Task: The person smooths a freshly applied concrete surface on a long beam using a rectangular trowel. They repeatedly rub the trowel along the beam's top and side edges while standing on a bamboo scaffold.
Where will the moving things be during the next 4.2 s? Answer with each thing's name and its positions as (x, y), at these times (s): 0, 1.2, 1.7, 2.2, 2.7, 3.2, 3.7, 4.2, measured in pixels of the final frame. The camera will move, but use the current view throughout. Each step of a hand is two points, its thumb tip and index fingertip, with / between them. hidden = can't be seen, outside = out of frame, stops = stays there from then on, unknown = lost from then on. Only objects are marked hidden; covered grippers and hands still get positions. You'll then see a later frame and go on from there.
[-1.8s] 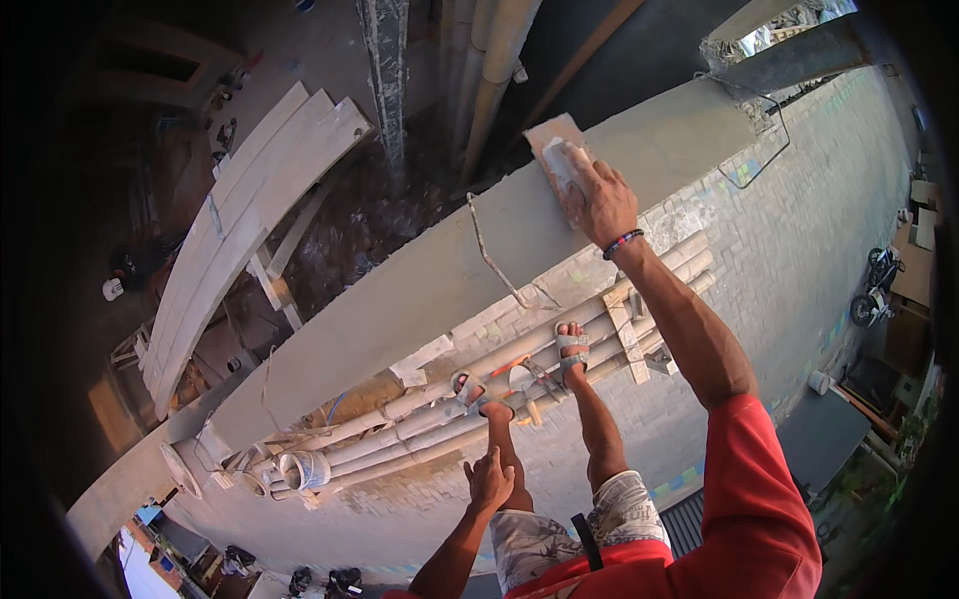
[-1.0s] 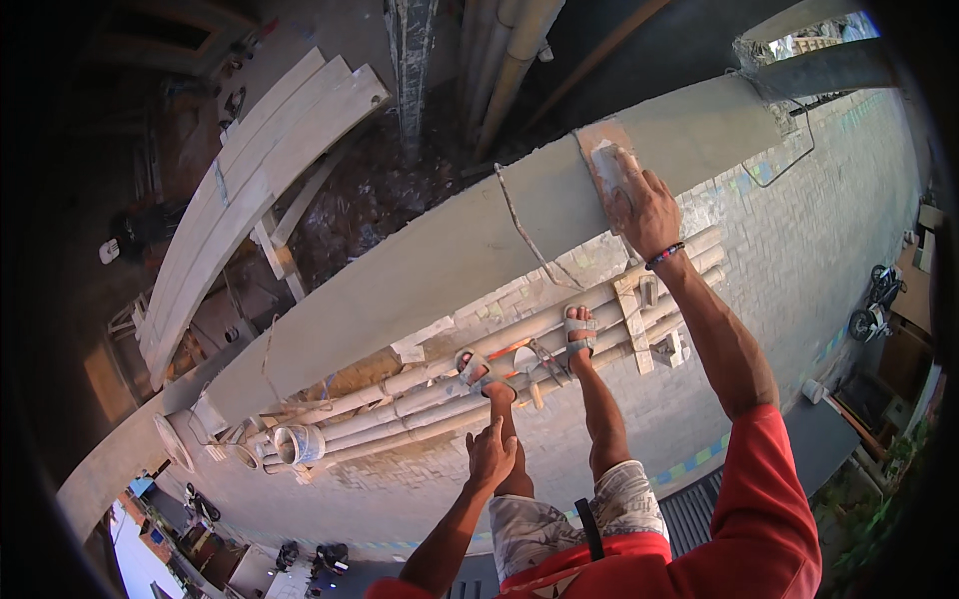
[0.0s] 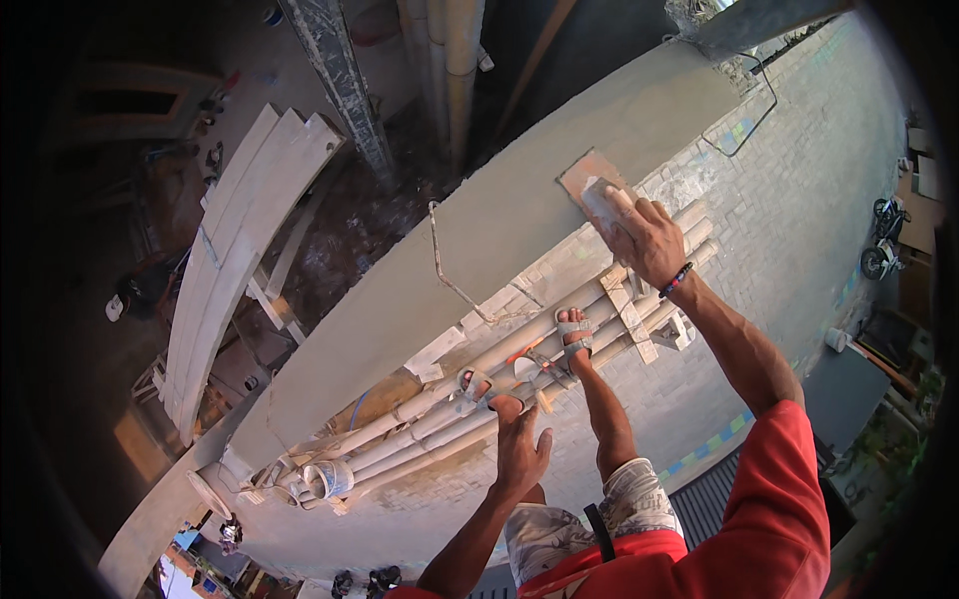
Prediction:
rectangular plastering trowel: (604, 204) (625, 136) (607, 126) (537, 185) (530, 250) (579, 201) (580, 149) (603, 132)
left hand: (549, 433)/(538, 405) (540, 447)/(526, 424) (551, 446)/(537, 423) (554, 443)/(541, 420) (562, 433)/(551, 407) (601, 381)/(583, 341) (620, 330)/(580, 280) (597, 282)/(556, 234)
right hand: (615, 221)/(612, 184) (626, 155)/(623, 115) (610, 148)/(604, 106) (563, 207)/(550, 166) (563, 260)/(540, 228) (590, 220)/(584, 182) (600, 173)/(588, 134) (614, 152)/(606, 113)

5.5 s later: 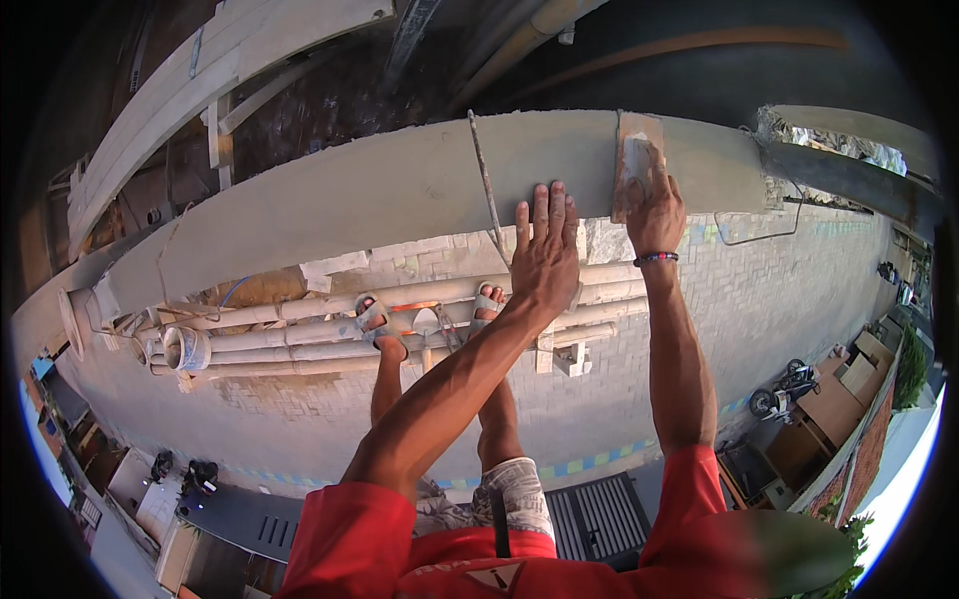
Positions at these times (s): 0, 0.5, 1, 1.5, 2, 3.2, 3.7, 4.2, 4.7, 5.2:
rectangular plastering trowel: (638, 166) (637, 222) (635, 171) (665, 163) (657, 172) (631, 134) (627, 208) (592, 204) (570, 165) (582, 233)
left hand: (563, 250)/(566, 200) (562, 255)/(561, 200) (559, 258)/(553, 201) (586, 229)/(576, 167) (611, 176)/(600, 123) (603, 202)/(575, 149) (537, 408)/(526, 359) (409, 414)/(392, 382) (426, 413)/(413, 388) (407, 410)/(394, 386)
right hand: (633, 195)/(647, 157) (639, 244)/(651, 209) (623, 191)/(641, 157) (664, 184)/(687, 159) (660, 194)/(677, 166) (638, 166)/(651, 132) (629, 231)/(642, 194) (612, 217)/(620, 179) (582, 192)/(586, 147) (588, 244)/(598, 205)

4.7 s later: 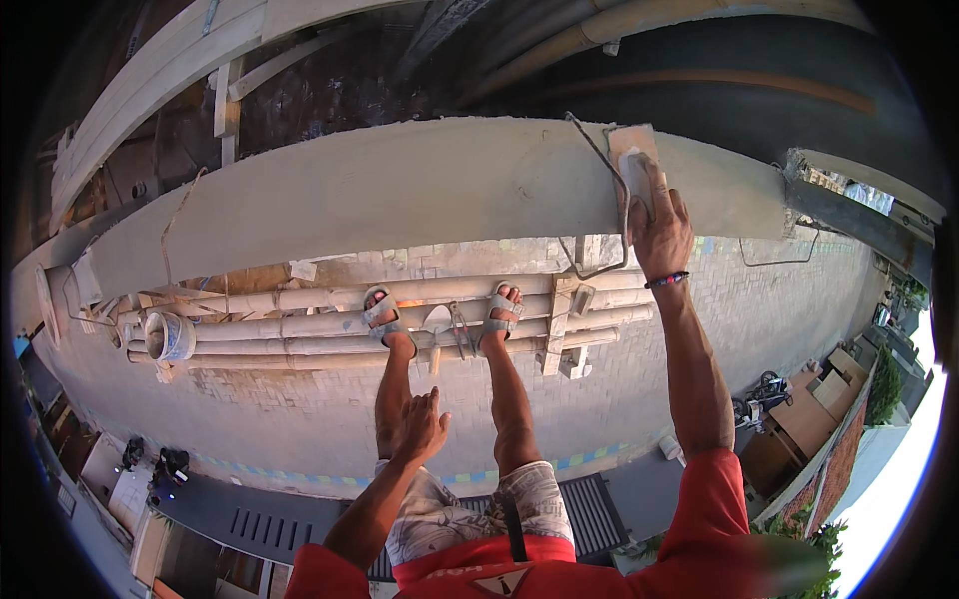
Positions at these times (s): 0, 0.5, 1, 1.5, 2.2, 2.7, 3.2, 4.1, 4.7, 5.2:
rectangular plastering trowel: (635, 180) (638, 246) (656, 203) (609, 229) (702, 218) (671, 242) (689, 210) (715, 212) (716, 173) (699, 169)
left hand: (447, 417)/(432, 390) (426, 413)/(411, 387) (425, 405)/(414, 379) (452, 394)/(444, 361) (454, 397)/(444, 366) (448, 406)/(436, 379) (452, 384)/(442, 364) (463, 369)/(456, 352) (462, 369)/(455, 353) (451, 376)/(448, 356)
right hand: (642, 206)/(655, 166) (641, 256)/(657, 221) (644, 236)/(664, 202) (621, 246)/(639, 216) (690, 229)/(712, 208) (677, 254)/(694, 224) (694, 231)/(714, 203) (714, 221)/(734, 197) (712, 181)/(730, 155) (702, 186)/(719, 158)

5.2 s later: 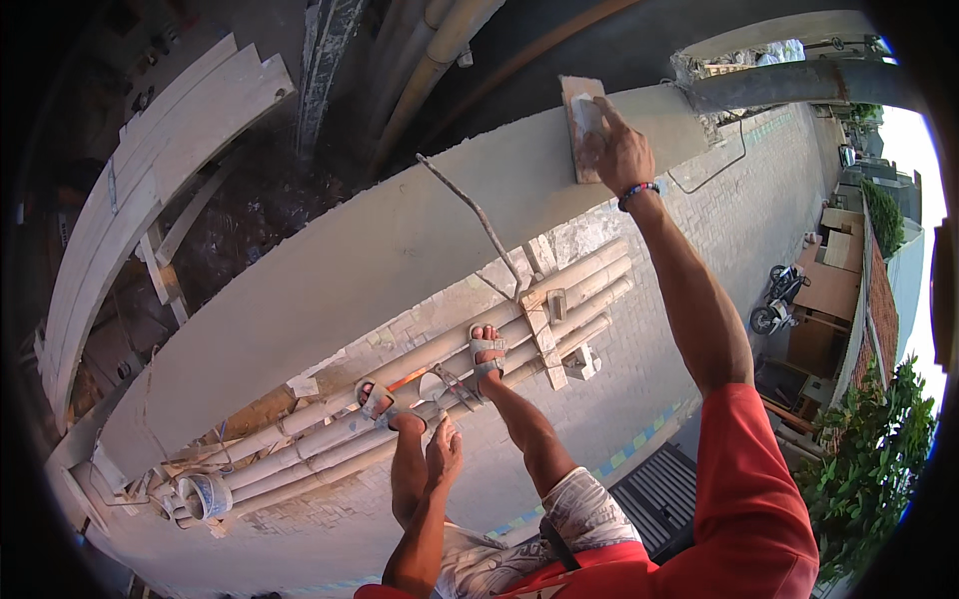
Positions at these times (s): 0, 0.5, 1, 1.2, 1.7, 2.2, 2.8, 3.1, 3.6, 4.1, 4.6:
rectangular plastering trowel: (587, 130) (569, 171) (591, 143) (581, 197) (595, 142) (647, 125) (640, 354) (665, 281) (520, 149) (567, 167) (576, 168)
left hand: (460, 435)/(450, 418) (559, 398)/(554, 361) (551, 258)/(533, 203) (543, 254)/(524, 202) (547, 258)/(531, 210) (545, 268)/(519, 212) (562, 218)/(533, 168) (618, 259)/(603, 207) (493, 450)/(463, 422) (453, 457)/(420, 442) (442, 463)/(411, 451)
right hand: (599, 145)/(602, 108) (584, 195)/(585, 158) (596, 163)/(598, 127) (587, 200)/(589, 164) (600, 162)/(602, 125) (647, 142)/(658, 112) (640, 364)/(650, 337) (665, 298)/(679, 267) (554, 146)/(513, 133) (594, 165)/(555, 156) (602, 173)/(567, 156)

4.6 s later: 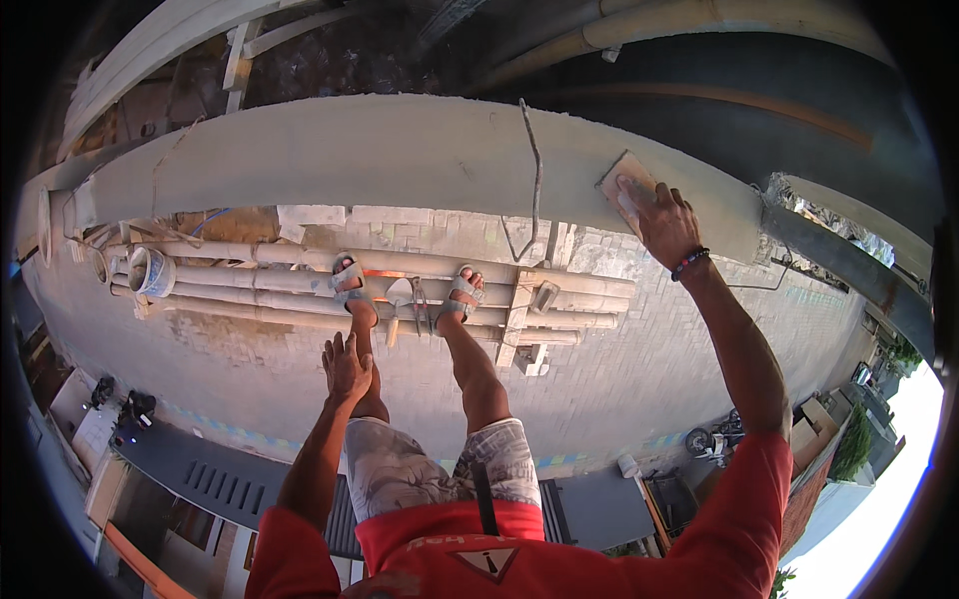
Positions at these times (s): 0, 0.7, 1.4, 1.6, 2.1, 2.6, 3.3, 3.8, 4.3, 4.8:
rectangular plastering trowel: (635, 196) (660, 247) (662, 223) (615, 233) (658, 206) (636, 220) (674, 217) (671, 207) (667, 200) (656, 236)
left hand: (369, 359)/(351, 333) (354, 356)/(339, 334) (343, 343)/(330, 323) (333, 346)/(319, 325) (328, 350)/(315, 329) (328, 352)/(315, 332) (321, 349)/(310, 331) (316, 338)/(307, 318) (333, 340)/(323, 318) (337, 340)/(326, 320)
right hand: (653, 215)/(635, 182) (661, 249)/(665, 215) (658, 216)/(670, 191) (628, 228)/(638, 199) (654, 204)/(665, 179) (639, 212)/(649, 186) (675, 211)/(688, 190) (666, 204)/(677, 184) (664, 197)/(670, 169) (655, 229)/(664, 204)

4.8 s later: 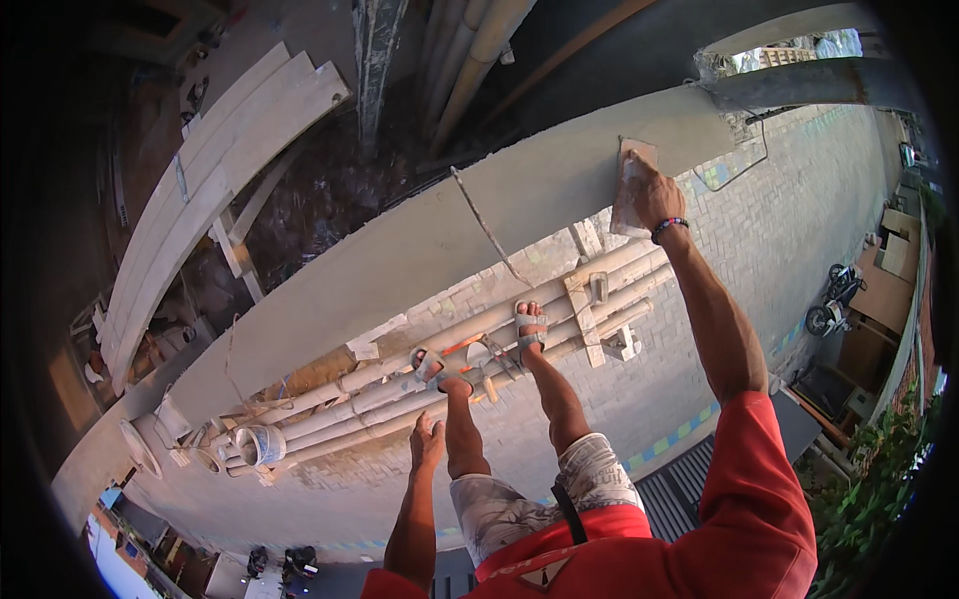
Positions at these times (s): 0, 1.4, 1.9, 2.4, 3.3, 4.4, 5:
rectangular plastering trowel: (635, 187) (587, 176) (612, 164) (646, 166) (655, 140) (670, 294) (628, 420)
left hand: (441, 422)/(425, 411) (567, 246)/(539, 199) (586, 240)/(553, 196) (591, 240)/(563, 194) (580, 172)/(545, 136) (554, 317)/(488, 300) (558, 293)/(518, 248)
right hand: (630, 182)/(624, 155) (589, 186)/(585, 163) (612, 167)/(605, 141) (642, 164)/(637, 138) (654, 142)/(647, 116) (670, 295)/(666, 265) (627, 417)/(629, 392)

